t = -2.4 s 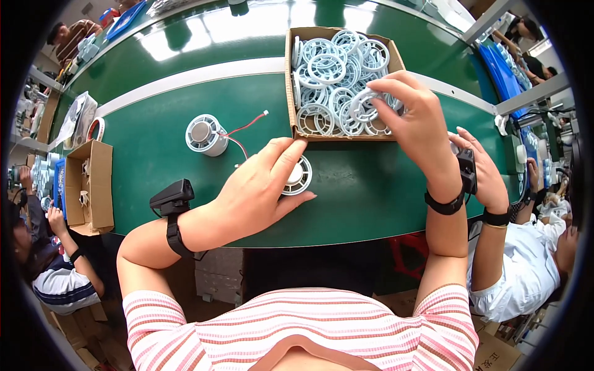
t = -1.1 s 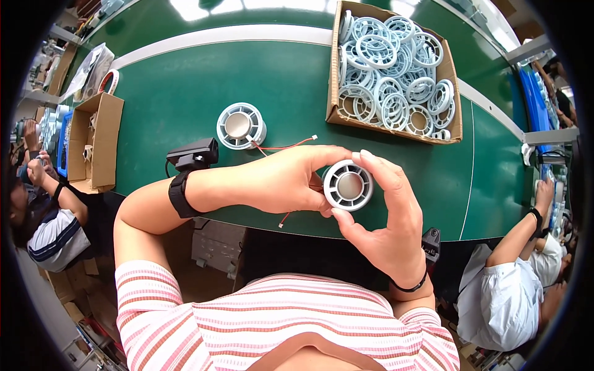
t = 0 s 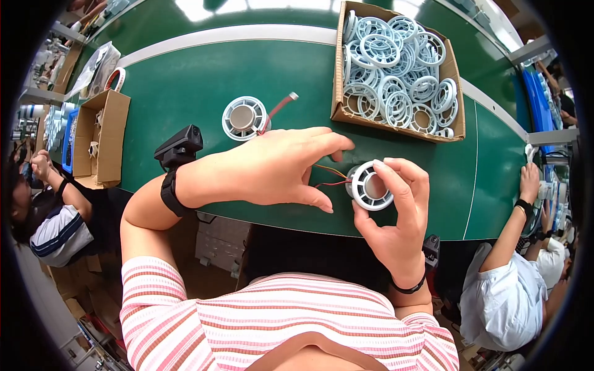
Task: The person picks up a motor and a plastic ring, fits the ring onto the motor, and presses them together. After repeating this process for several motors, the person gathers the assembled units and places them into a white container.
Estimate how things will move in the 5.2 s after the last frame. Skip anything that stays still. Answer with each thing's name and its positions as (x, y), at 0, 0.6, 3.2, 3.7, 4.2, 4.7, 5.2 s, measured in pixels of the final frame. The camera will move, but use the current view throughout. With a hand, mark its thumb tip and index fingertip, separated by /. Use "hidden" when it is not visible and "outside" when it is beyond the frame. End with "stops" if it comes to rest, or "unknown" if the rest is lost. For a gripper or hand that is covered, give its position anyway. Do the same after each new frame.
left hand: (326, 212)/(344, 148) (297, 166)/(302, 152) (303, 157)/(325, 143) (304, 156)/(309, 151) (302, 158)/(303, 153) (306, 151)/(296, 148) (300, 160)/(305, 148)

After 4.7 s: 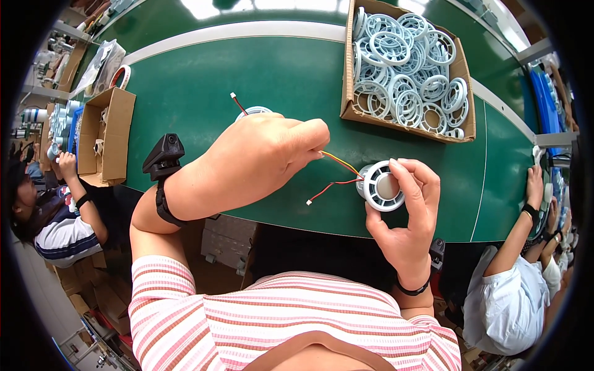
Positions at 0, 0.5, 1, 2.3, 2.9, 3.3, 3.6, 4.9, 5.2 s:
light blue wired motor: (381, 185) (382, 186) (431, 184) (538, 207) hidden hidden hidden hidden hidden
light blue plastic ring: (385, 185) (386, 187) (437, 185) (541, 208) hidden hidden hidden hidden hidden
light blue wired motor: (256, 121) (256, 121) (256, 121) (363, 163) (369, 173) (370, 176) (370, 178) (493, 172) (536, 176)
light blue plastic ring: hidden hidden hidden (419, 193) (400, 183) (371, 170) (371, 171) (500, 172) (538, 176)
left hand: (315, 150)/(304, 147) (308, 160)/(314, 147) (234, 103)/(212, 79) (350, 186)/(376, 139) (357, 196)/(380, 158) (355, 207)/(378, 166) (357, 209)/(382, 168) (367, 167)/(371, 156) (363, 164)/(367, 158)
right hand: (373, 202)/(388, 163) (375, 202)/(391, 163) (420, 196)/(439, 161) (415, 186)/(410, 175) (380, 205)/(410, 157) (365, 205)/(386, 150) (367, 212)/(385, 158) (479, 183)/(496, 156) (479, 151)/(491, 125)

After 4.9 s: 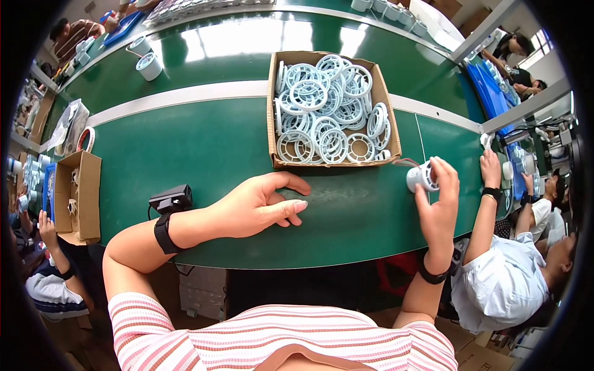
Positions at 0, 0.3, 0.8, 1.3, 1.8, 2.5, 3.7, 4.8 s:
light blue wired motor: (422, 178) (461, 168) (461, 168) hidden hidden hidden hidden hidden
light blue plastic ring: (430, 175) (465, 166) (465, 166) hidden hidden hidden hidden hidden
light blue wired motor: hidden hidden hidden hidden hidden hidden (225, 155) (203, 120)
light blue wired motor: hidden hidden hidden hidden hidden hidden (216, 196) (188, 161)
left hand: (304, 204)/(308, 193) (299, 202)/(305, 195) (226, 107)/(218, 104) (236, 101)/(223, 103) (225, 110)/(212, 113) (223, 110)/(210, 114) (207, 62)/(203, 74) (232, 180)/(259, 149)
right hand: (422, 188)/(431, 160) (412, 162)/(420, 134) (391, 154)/(391, 127) (398, 54)/(404, 52) (342, 16)/(349, 3) (352, 7)/(370, 4) (225, 220)/(205, 178) (357, 197)/(359, 180)

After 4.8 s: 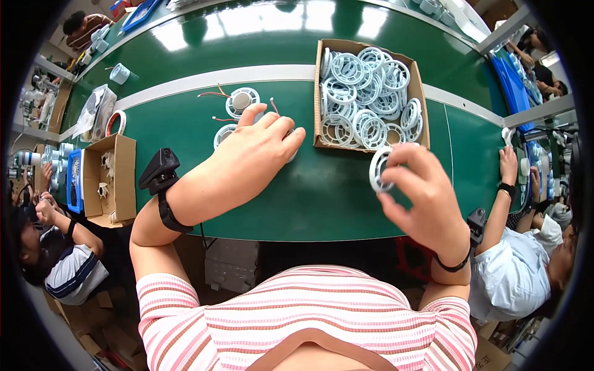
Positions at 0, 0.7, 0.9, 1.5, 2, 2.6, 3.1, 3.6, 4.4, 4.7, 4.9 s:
light blue wired motor: (278, 139) (330, 163) (332, 163) (338, 175) (337, 174) (351, 183) (355, 185) (356, 186) (454, 149) (467, 147) (467, 147)
light blue plastic ring: (381, 170) (379, 168) (380, 171) (379, 169) (378, 170) (377, 181) (356, 182) (357, 186) (460, 148) (469, 146) (469, 146)
light blue wired motor: (243, 104) (243, 104) (250, 106) (271, 111) (273, 114) (273, 114) (273, 114) (273, 114) (276, 116) (320, 183) (329, 186)
left hand: (270, 161)/(298, 133) (328, 189)/(334, 146) (304, 187)/(319, 134) (276, 128)/(275, 85) (314, 193)/(338, 150) (344, 207)/(356, 168) (347, 204)/(359, 169) (353, 193)/(357, 171) (275, 133)/(281, 105) (312, 194)/(329, 161) (321, 205)/(338, 168)
right hand: (386, 183)/(389, 169) (382, 186)/(386, 172) (374, 196)/(377, 177) (341, 200)/(330, 166) (381, 191)/(380, 162) (371, 202)/(388, 153) (354, 206)/(369, 154) (355, 208)/(363, 167) (448, 144)/(457, 126) (409, 110)/(418, 106) (407, 104)/(418, 103)

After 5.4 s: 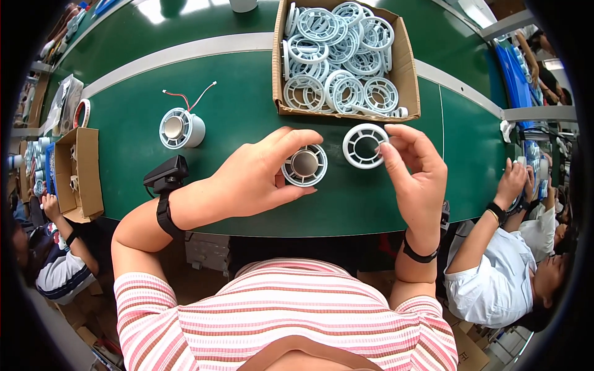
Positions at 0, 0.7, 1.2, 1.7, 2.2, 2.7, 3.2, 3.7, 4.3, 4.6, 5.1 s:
light blue wired motor: (304, 164) (309, 164) (318, 183) (318, 188) (316, 185) (433, 146) (451, 134) (451, 134) hidden hidden hidden
light blue plastic ring: (366, 146) (354, 165) (321, 185) (318, 188) (318, 186) (443, 145) hidden hidden hidden hidden hidden
light blue wired motor: (182, 129) (182, 129) (182, 129) (182, 129) (182, 129) (184, 128) (288, 151) (287, 157) (306, 179) (318, 180) (319, 181)
light blue plastic ring: hidden hidden hidden hidden hidden hidden (359, 90) (364, 137) (349, 173) (332, 184) (319, 180)
left hand: (304, 193)/(316, 142) (308, 192)/(318, 140) (307, 205)/(329, 164) (307, 210)/(331, 167) (315, 188)/(328, 169) (187, 151)/(194, 115) (265, 177)/(293, 131) (279, 181)/(301, 136) (296, 202)/(318, 156) (314, 205)/(336, 161) (315, 205)/(334, 162)
right hand: (380, 149)/(384, 135) (344, 183)/(365, 145) (326, 207)/(336, 155) (326, 210)/(320, 162) (327, 208)/(316, 165) (429, 157)/(439, 128) (362, 80)/(359, 67) (386, 144)/(382, 126) (351, 192)/(354, 162) (332, 206)/(354, 147) (325, 206)/(336, 153)

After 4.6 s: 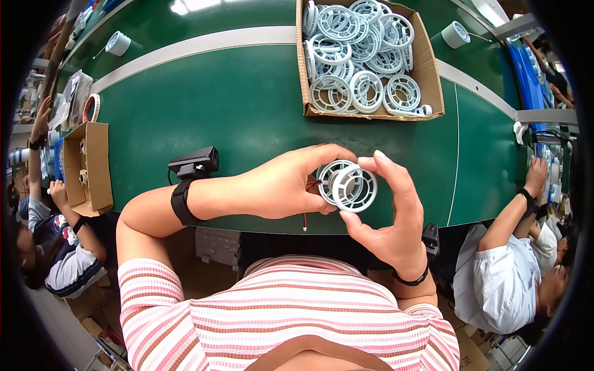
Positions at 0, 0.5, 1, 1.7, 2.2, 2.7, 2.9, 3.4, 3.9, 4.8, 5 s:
light blue wired motor: (339, 182) (340, 184) (340, 186) (345, 192) (387, 173) (494, 141) (494, 141) (494, 141) hidden hidden hidden
light blue plastic ring: (355, 188) (341, 184) (341, 187) (344, 200) (392, 174) (499, 141) (499, 141) (499, 141) hidden hidden hidden
light blue cylindrical motor housing: (118, 43) (118, 43) (118, 43) (118, 43) (118, 43) (118, 43) (118, 43) (118, 43) (118, 43) outside outside
left hand: (331, 207)/(355, 162) (333, 206)/(353, 163) (336, 196)/(349, 170) (329, 214)/(359, 173) (337, 180)/(347, 154) (315, 177)/(311, 175) (298, 151)/(294, 154) (249, 31)/(251, 41) (277, 21)/(274, 27) outside outside
right hand: (350, 208)/(376, 149) (343, 208)/(358, 155) (339, 212)/(351, 162) (332, 222)/(353, 178) (385, 189)/(397, 149) (461, 134)/(473, 110) (435, 98)/(435, 76) (431, 100)/(425, 76) outside outside outside

